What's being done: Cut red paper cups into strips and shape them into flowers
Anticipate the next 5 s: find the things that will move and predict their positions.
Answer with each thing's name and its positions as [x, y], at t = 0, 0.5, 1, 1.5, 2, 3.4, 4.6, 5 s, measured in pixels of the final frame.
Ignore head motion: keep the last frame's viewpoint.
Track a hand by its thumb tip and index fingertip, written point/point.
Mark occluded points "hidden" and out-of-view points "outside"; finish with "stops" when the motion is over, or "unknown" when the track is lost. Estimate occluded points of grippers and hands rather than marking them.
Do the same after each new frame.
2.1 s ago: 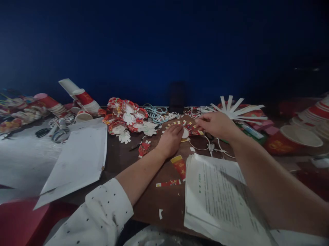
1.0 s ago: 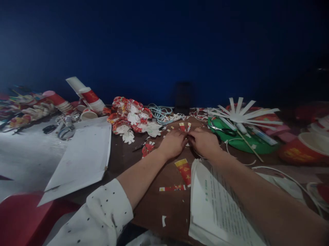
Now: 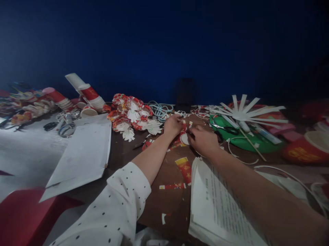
red paper cup cut into radiating strips: [185, 138] [185, 138] [184, 139] [184, 138] [186, 138] [185, 124] [187, 121] [188, 123]
left hand: [180, 122]/[182, 117] [182, 119]/[180, 122] [181, 119]/[182, 119] [177, 119]/[179, 116] [183, 134]/[183, 133] [178, 121]/[179, 121] [187, 117]/[189, 122] [185, 118]/[187, 120]
right hand: [189, 134]/[189, 133] [188, 134]/[189, 134] [188, 135]/[188, 134] [187, 135]/[188, 134] [189, 134]/[190, 134] [184, 128]/[187, 135] [191, 124]/[192, 121] [192, 121]/[192, 122]

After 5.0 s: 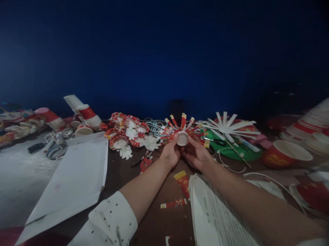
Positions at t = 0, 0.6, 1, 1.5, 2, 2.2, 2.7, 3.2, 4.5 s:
red paper cup cut into radiating strips: [182, 138] [179, 134] [173, 132] [172, 131] [172, 130] [170, 129] [169, 128] [171, 129] [169, 126]
black-handled scissors: [215, 141] [210, 140] [206, 140] [207, 140] [202, 129] [191, 135] [192, 143] hidden [186, 143]
left hand: [179, 133]/[181, 135] [176, 133]/[176, 133] [168, 131]/[169, 130] stops
right hand: [185, 136]/[185, 137] [185, 142]/[186, 139] [211, 146]/[211, 141] [211, 146]/[213, 144] [202, 130]/[200, 125] [190, 141]/[188, 135] [187, 150]/[186, 148] unknown

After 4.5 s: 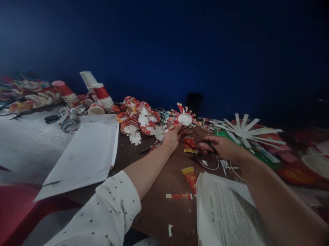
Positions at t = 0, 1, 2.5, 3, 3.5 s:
red paper cup cut into radiating strips: [185, 120] [192, 121] [192, 122] [191, 122] [183, 118]
left hand: [182, 123]/[181, 123] [189, 124]/[187, 126] [189, 124]/[187, 127] [193, 125]/[192, 129] [183, 124]/[180, 124]

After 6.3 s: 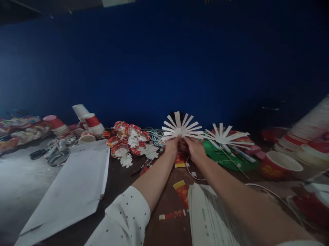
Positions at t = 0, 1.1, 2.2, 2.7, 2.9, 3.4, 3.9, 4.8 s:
red paper cup cut into radiating strips: [181, 131] [181, 134] [181, 133] [183, 134] [183, 134] [184, 134] [188, 132] [187, 131]
left hand: [184, 133]/[180, 137] [183, 136]/[181, 139] [184, 134]/[181, 138] [186, 135]/[183, 138] [186, 135]/[183, 139] [185, 137]/[184, 138] [188, 139]/[186, 135] [185, 138]/[185, 137]
right hand: [182, 138]/[183, 137] [182, 139]/[187, 140] [183, 139]/[185, 139] [184, 140]/[187, 139] [184, 140]/[188, 140] [186, 139]/[190, 140] [189, 136]/[192, 137] [188, 137]/[190, 135]

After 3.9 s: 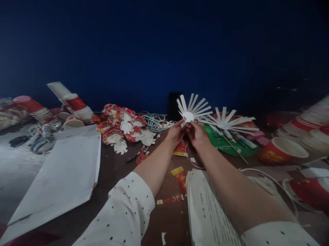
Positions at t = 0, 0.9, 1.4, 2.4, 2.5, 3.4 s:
red paper cup cut into radiating strips: [189, 116] [188, 115] [189, 116] [187, 117] [188, 117] [182, 119]
left hand: [188, 124]/[186, 119] [185, 123]/[185, 122] [183, 120]/[185, 120] [182, 120]/[182, 120] [183, 119]/[184, 119] [185, 121]/[185, 122]

